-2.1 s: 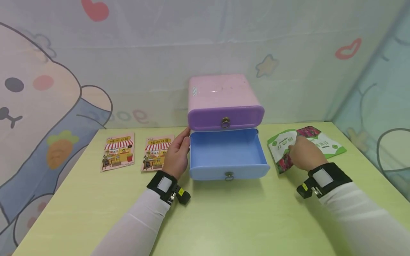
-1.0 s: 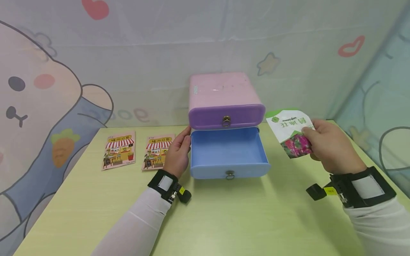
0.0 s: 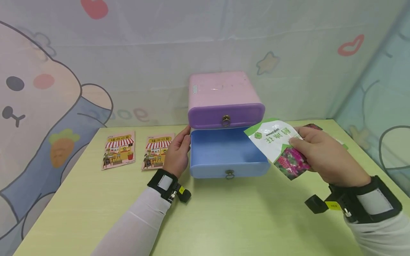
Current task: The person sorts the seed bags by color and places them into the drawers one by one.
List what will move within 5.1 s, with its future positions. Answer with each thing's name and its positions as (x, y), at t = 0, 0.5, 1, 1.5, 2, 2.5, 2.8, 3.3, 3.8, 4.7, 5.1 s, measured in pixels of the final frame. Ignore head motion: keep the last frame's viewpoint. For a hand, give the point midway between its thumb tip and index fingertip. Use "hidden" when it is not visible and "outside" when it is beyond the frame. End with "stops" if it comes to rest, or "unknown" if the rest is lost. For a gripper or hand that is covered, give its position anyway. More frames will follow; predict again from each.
green and white flower seed bag: (279, 147) (262, 153) (250, 155) (243, 151) (238, 147) (235, 145) (234, 145) (230, 146) (228, 145) stops
right hand: (284, 137) (268, 141) (258, 146) (255, 145) (252, 139) (248, 137) (246, 136) (241, 137) stops

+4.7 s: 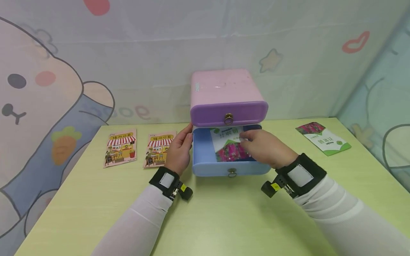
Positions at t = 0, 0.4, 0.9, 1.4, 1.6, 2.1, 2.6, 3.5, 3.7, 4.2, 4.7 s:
right hand: (243, 137) (241, 137) (249, 130) (262, 126) (266, 126) (274, 129) (277, 134) (272, 148) (272, 148) (278, 149) (280, 149)

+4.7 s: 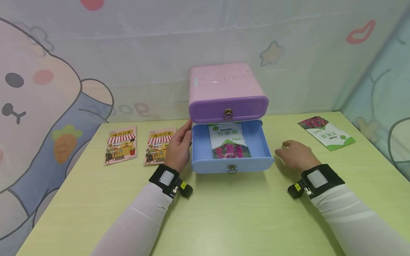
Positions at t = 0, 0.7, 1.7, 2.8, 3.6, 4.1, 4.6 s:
green and white flower seed bag: (326, 133) (326, 133) (326, 133) (326, 133) (315, 133) (308, 139) (302, 148)
right hand: (281, 145) (285, 145) (286, 146) (295, 139) (315, 148) stops

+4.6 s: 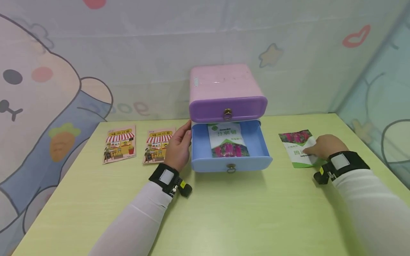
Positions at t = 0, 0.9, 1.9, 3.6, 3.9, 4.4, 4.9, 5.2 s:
green and white flower seed bag: (299, 148) hidden (264, 150) (232, 137) stops
blue plastic drawer: (231, 160) (231, 160) (231, 160) (231, 160) (231, 160) (230, 160) (231, 151) (231, 146)

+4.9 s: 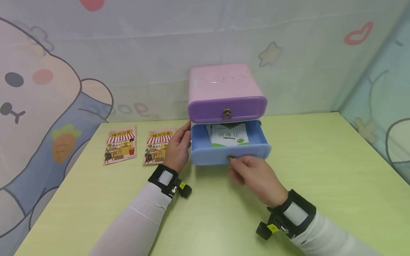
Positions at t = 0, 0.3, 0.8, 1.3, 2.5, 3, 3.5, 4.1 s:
blue plastic drawer: (231, 151) (230, 147) (228, 139) (227, 132) (225, 129) (224, 128) (215, 130) (215, 130)
right hand: (235, 164) (234, 158) (233, 151) (232, 143) (230, 138) (232, 134) (233, 124) (228, 120)

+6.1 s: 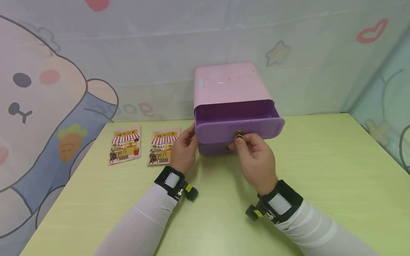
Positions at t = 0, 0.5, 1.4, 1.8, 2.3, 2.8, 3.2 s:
left hand: (206, 127) (206, 127) (189, 138) (185, 152) (172, 158) (163, 159) unknown

